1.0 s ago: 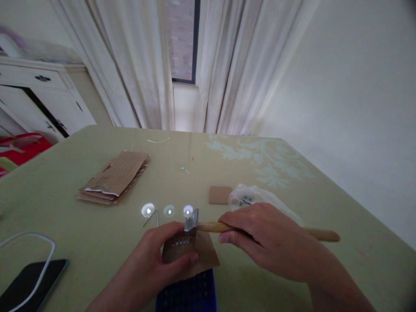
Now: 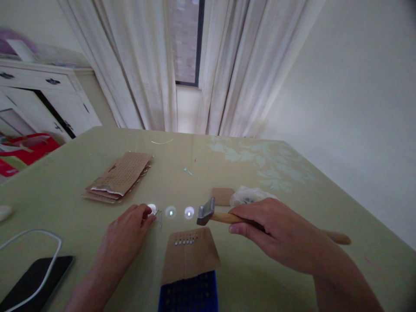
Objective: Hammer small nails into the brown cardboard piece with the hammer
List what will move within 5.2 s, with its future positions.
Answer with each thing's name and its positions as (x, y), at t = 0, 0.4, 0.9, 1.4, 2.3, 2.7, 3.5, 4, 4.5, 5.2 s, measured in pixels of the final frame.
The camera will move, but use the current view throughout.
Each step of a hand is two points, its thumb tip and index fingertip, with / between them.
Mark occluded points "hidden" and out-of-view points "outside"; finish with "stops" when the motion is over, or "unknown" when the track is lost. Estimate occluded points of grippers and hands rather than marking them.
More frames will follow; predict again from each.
wooden-handled hammer: (257, 224) (258, 222) (262, 221) (261, 222) (257, 230) (257, 232) (251, 228) (260, 222) stops
small steel nail: (154, 215) (159, 205) (196, 230) (198, 232) hidden hidden hidden (194, 240) (194, 240) hidden
small steel nail: (161, 219) (161, 219) (161, 219) (161, 219) (161, 219) (161, 219) (161, 219) (161, 219) (166, 214) (201, 233)
left hand: (151, 212)/(150, 217) (155, 207)/(157, 209) (192, 230)/(194, 234) (194, 230)/(197, 235) (194, 235)/(194, 245) (196, 236)/(201, 245) (201, 249)/(201, 236) (162, 209)/(159, 215) (161, 213)/(161, 221) (195, 230)/(199, 235)
right hand: (230, 224)/(232, 229) (230, 223)/(237, 230) (232, 223)/(240, 229) (230, 223)/(239, 228) (228, 233)/(235, 240) (228, 238)/(241, 245) (223, 236)/(236, 241) (234, 225)/(241, 229) (232, 224)/(237, 228) (232, 223)/(242, 229)

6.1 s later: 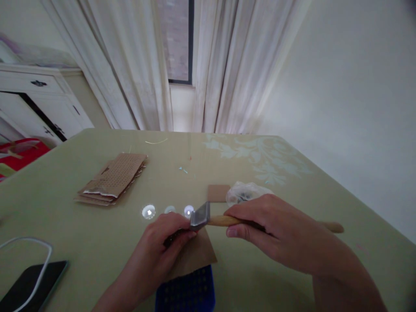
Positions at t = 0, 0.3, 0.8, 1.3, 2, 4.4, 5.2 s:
wooden-handled hammer: (252, 223) (254, 224) (254, 221) (251, 226) (239, 228) (248, 226) (248, 226)
perforated brown cardboard piece: (188, 251) (188, 251) (188, 251) (190, 250) (190, 250) (197, 240) (197, 240)
left hand: (191, 229)/(195, 235) (193, 228)/(195, 238) (192, 231)/(197, 240) (197, 246)/(199, 234) (200, 245)/(201, 232) unknown
right hand: (225, 230)/(236, 235) (225, 229)/(235, 234) (224, 228)/(236, 233) (225, 235)/(235, 238) (215, 236)/(228, 242) unknown

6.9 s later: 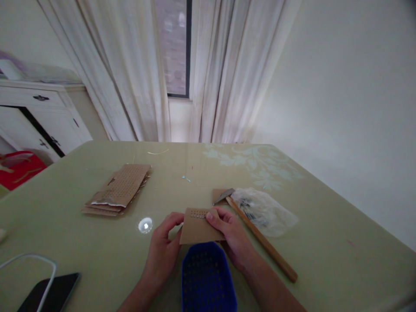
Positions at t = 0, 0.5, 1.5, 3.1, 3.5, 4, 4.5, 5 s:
perforated brown cardboard piece: (202, 226) (205, 231) (203, 233) (213, 215) (208, 218) (204, 238) (202, 241) (198, 244)
blue plastic basket: (207, 280) (207, 280) (207, 280) (215, 280) (214, 291) stops
left hand: (188, 226)/(193, 221) (187, 228)/(195, 228) (187, 228)/(196, 232) (161, 216)/(161, 221) (160, 213)/(159, 213) (188, 233)/(198, 233) (187, 230)/(197, 235) (188, 236)/(196, 244)
right hand: (206, 214)/(203, 217) (204, 224)/(204, 219) (197, 243)/(207, 225) (212, 210)/(214, 203) (210, 212)/(210, 209) (208, 231)/(207, 227) (205, 233)/(206, 229) (201, 238)/(203, 235)

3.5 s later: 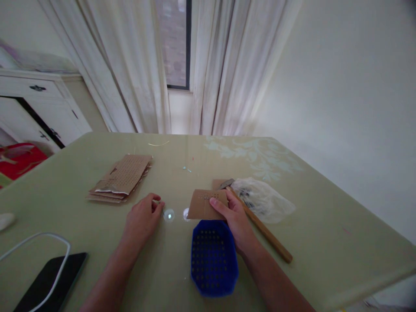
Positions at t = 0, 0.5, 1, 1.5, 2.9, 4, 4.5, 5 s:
perforated brown cardboard piece: (208, 205) (205, 223) (202, 225) (200, 228) (209, 196) (201, 230) (195, 241) (201, 215)
blue plastic basket: (214, 257) (214, 257) (214, 257) (214, 257) (208, 241) (205, 264) stops
left hand: (161, 200)/(161, 200) (189, 217)/(199, 217) (188, 214)/(197, 218) (189, 219)/(197, 226) (161, 202)/(157, 201) (195, 225)/(200, 224) (193, 228)/(196, 234) (172, 206)/(177, 197)
right hand: (210, 198)/(210, 196) (208, 214)/(207, 211) (205, 216)/(206, 213) (201, 220)/(204, 218) (216, 194)/(214, 190) (211, 217)/(211, 219) (206, 226)/(210, 229) (209, 211)/(207, 216)

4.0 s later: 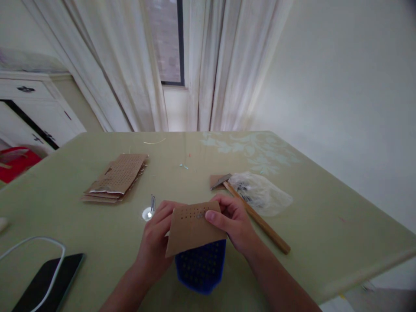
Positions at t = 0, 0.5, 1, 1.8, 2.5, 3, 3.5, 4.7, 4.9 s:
perforated brown cardboard piece: (196, 226) (189, 238) (195, 211) (190, 215) (185, 222) (203, 198) (197, 202) (185, 237) (194, 209)
few small steel nails: hidden hidden hidden hidden hidden (154, 196) (150, 204) stops
left hand: (190, 222)/(195, 221) (187, 226)/(190, 231) (166, 204)/(171, 195) (179, 229)/(190, 225) (175, 231)/(185, 234) (148, 196)/(150, 196) (151, 196)/(150, 198) (183, 224)/(192, 218) (169, 205)/(177, 195)
right hand: (205, 214)/(207, 215) (199, 223)/(205, 225) (204, 207)/(203, 213) (195, 216)/(196, 222) (194, 223)/(194, 227) (213, 198)/(211, 203) (211, 197)/(207, 198) (200, 218)/(206, 224) (212, 202)/(213, 208)

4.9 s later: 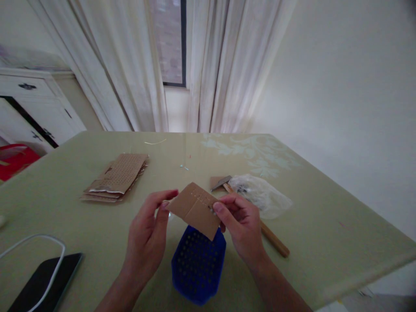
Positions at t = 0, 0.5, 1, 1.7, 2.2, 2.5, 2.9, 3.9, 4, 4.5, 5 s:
perforated brown cardboard piece: (196, 210) (190, 216) (201, 206) (204, 202) (210, 210) (208, 208) (212, 219) (210, 232) stops
blue plastic basket: (199, 263) (199, 263) (199, 263) (199, 263) (199, 263) (205, 259) (206, 254) (209, 266) stops
few small steel nails: hidden hidden (196, 243) (158, 201) stops
left hand: (171, 205)/(179, 195) (188, 229)/(201, 227) (177, 256)/(191, 257) (156, 198)/(155, 200) (153, 194)/(153, 195) (189, 210)/(194, 208) (187, 212)/(197, 213) (184, 219)/(189, 218) (184, 217)/(192, 219) (184, 216)/(195, 220) (183, 215)/(191, 217)
right hand: (214, 203)/(215, 209) (207, 215)/(203, 217) (214, 203)/(212, 205) (215, 196)/(218, 193) (221, 192)/(217, 193) (219, 197)/(218, 197) (217, 206)/(217, 205) (210, 212)/(217, 213) (210, 210)/(217, 211) (208, 208)/(214, 211) (207, 207)/(215, 212)

